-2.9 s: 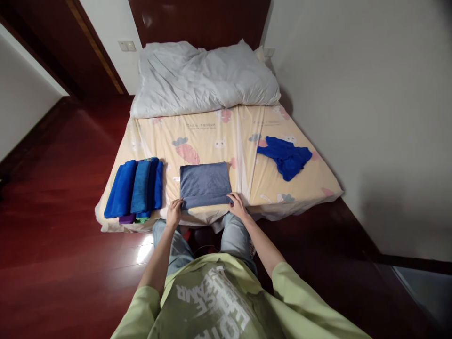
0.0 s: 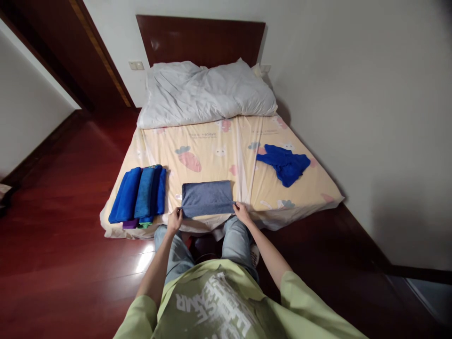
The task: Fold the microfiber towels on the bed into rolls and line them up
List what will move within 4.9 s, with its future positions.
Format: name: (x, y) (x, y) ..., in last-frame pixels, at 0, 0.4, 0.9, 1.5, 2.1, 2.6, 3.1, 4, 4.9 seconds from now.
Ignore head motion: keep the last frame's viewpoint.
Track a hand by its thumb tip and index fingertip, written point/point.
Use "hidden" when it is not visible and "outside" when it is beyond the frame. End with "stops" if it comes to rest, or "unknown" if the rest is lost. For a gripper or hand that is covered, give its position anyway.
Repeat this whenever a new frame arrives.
left hand: (182, 210)/(182, 211) (182, 210)/(182, 211) (182, 211)/(182, 212) (185, 214)/(190, 208) (187, 219)/(190, 207) (181, 218)/(186, 207) (182, 214)/(184, 208) (182, 208)/(182, 212) (183, 208)/(182, 210)
right hand: (233, 205)/(236, 209) (233, 205)/(236, 210) (233, 206)/(235, 209) (233, 211)/(225, 206) (233, 214)/(226, 205) (234, 212)/(227, 204) (235, 210)/(229, 203) (233, 202)/(236, 208) (232, 202)/(236, 209)

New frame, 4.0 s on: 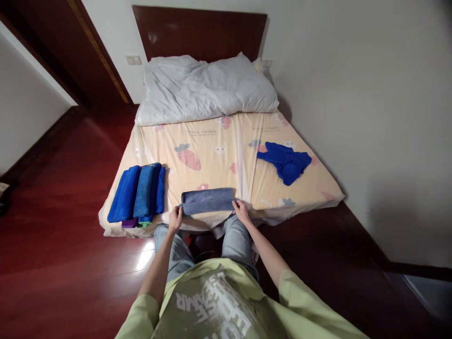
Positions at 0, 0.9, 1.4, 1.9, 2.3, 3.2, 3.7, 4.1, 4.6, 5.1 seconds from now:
left hand: (182, 207)/(182, 211) (182, 207)/(182, 209) (183, 208)/(180, 207) (182, 209)/(187, 206) (187, 213)/(187, 204) (183, 205)/(182, 210) (182, 203)/(182, 209) (183, 203)/(181, 205) (190, 209)/(191, 201) (184, 205)/(190, 202)
right hand: (233, 201)/(236, 207) (232, 201)/(236, 207) (232, 202)/(234, 202) (233, 204)/(228, 202) (234, 210)/(229, 201) (235, 201)/(235, 205) (233, 199)/(234, 205) (232, 199)/(233, 202) (231, 208)/(225, 200) (233, 204)/(226, 198)

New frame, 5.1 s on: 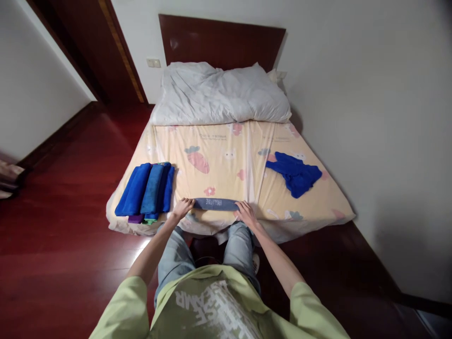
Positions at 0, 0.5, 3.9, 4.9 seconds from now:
grey-blue towel with white lettering: (215, 204) (170, 207) (139, 189) (139, 189)
royal blue microfiber towel: (295, 172) (295, 172) (344, 150) (247, 190)
left hand: (190, 206)/(196, 203) (155, 177)/(162, 177) (213, 234)/(222, 234) (211, 182)/(218, 178)
right hand: (239, 210)/(232, 204) (174, 239)/(172, 232) (410, 111)/(393, 106) (288, 159)/(279, 157)

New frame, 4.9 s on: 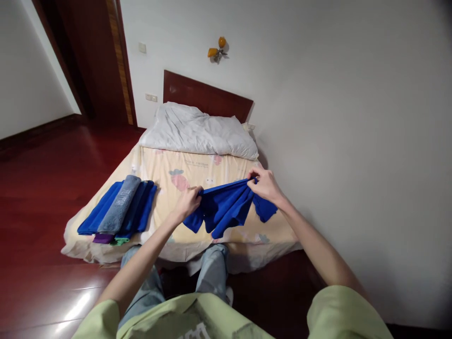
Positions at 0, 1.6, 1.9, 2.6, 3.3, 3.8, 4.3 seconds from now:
royal blue microfiber towel: (226, 204) (220, 203) (217, 214) (224, 178) (210, 220) (208, 222) (207, 224)
left hand: (197, 197)/(203, 194) (147, 168)/(143, 167) (136, 172)/(135, 173) (173, 152)/(168, 150) (154, 234)/(154, 235) (170, 199)/(171, 197) (169, 195)/(168, 197)
right hand: (253, 181)/(248, 180) (301, 204)/(301, 205) (298, 217)/(296, 216) (283, 185)/(281, 184) (260, 237)/(258, 236) (249, 212)/(248, 209) (247, 206)/(247, 206)

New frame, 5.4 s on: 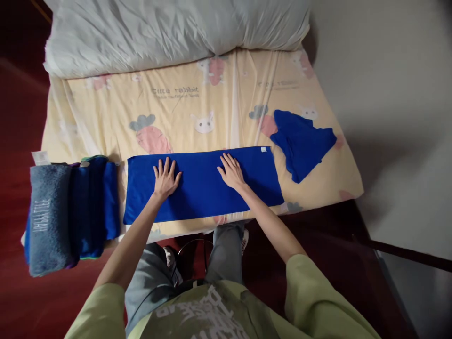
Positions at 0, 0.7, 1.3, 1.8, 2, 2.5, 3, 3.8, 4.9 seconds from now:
left hand: (180, 173)/(175, 161) (169, 173)/(160, 161) (153, 208)/(139, 195) (154, 222)/(144, 206) (167, 255)/(164, 235) (177, 272)/(183, 264) (178, 273)/(183, 264) (204, 155)/(207, 152) (206, 150)/(205, 148)
right hand: (220, 167)/(220, 155) (243, 164)/(249, 153) (269, 192)/(275, 180) (261, 195)/(268, 185) (249, 214)/(253, 201) (210, 228)/(210, 219) (211, 216)/(207, 215) (210, 214)/(208, 210) (209, 217)/(206, 211)

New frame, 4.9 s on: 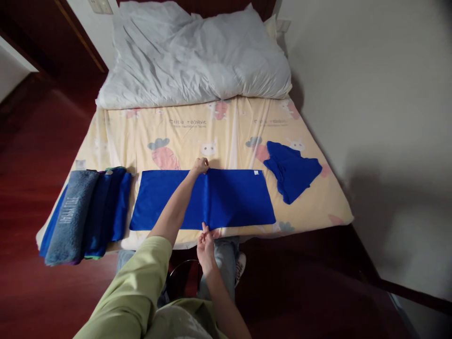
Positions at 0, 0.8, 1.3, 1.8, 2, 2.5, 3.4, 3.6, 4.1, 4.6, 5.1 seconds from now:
royal blue microfiber towel: (206, 199) (205, 198) (203, 199) (186, 193) (173, 200) (167, 242) (175, 172) (183, 204) (184, 214) stops
left hand: (209, 168)/(209, 166) (207, 168)/(208, 167) (197, 154)/(197, 155) (78, 159)/(98, 148) outside/(41, 152) outside/(35, 239) (95, 202)/(101, 189) (150, 235)/(151, 228) (151, 248)/(152, 246) (149, 257)/(147, 257) (153, 241)/(154, 235)
right hand: (207, 227)/(205, 222) (208, 228)/(205, 224) (229, 226)/(226, 224) (278, 199)/(264, 195) (275, 198)/(264, 199) (264, 232)/(263, 228) (233, 195)/(231, 192) (213, 229)/(216, 233) (216, 239)/(219, 244) (217, 247)/(221, 254) (212, 231)/(217, 238)

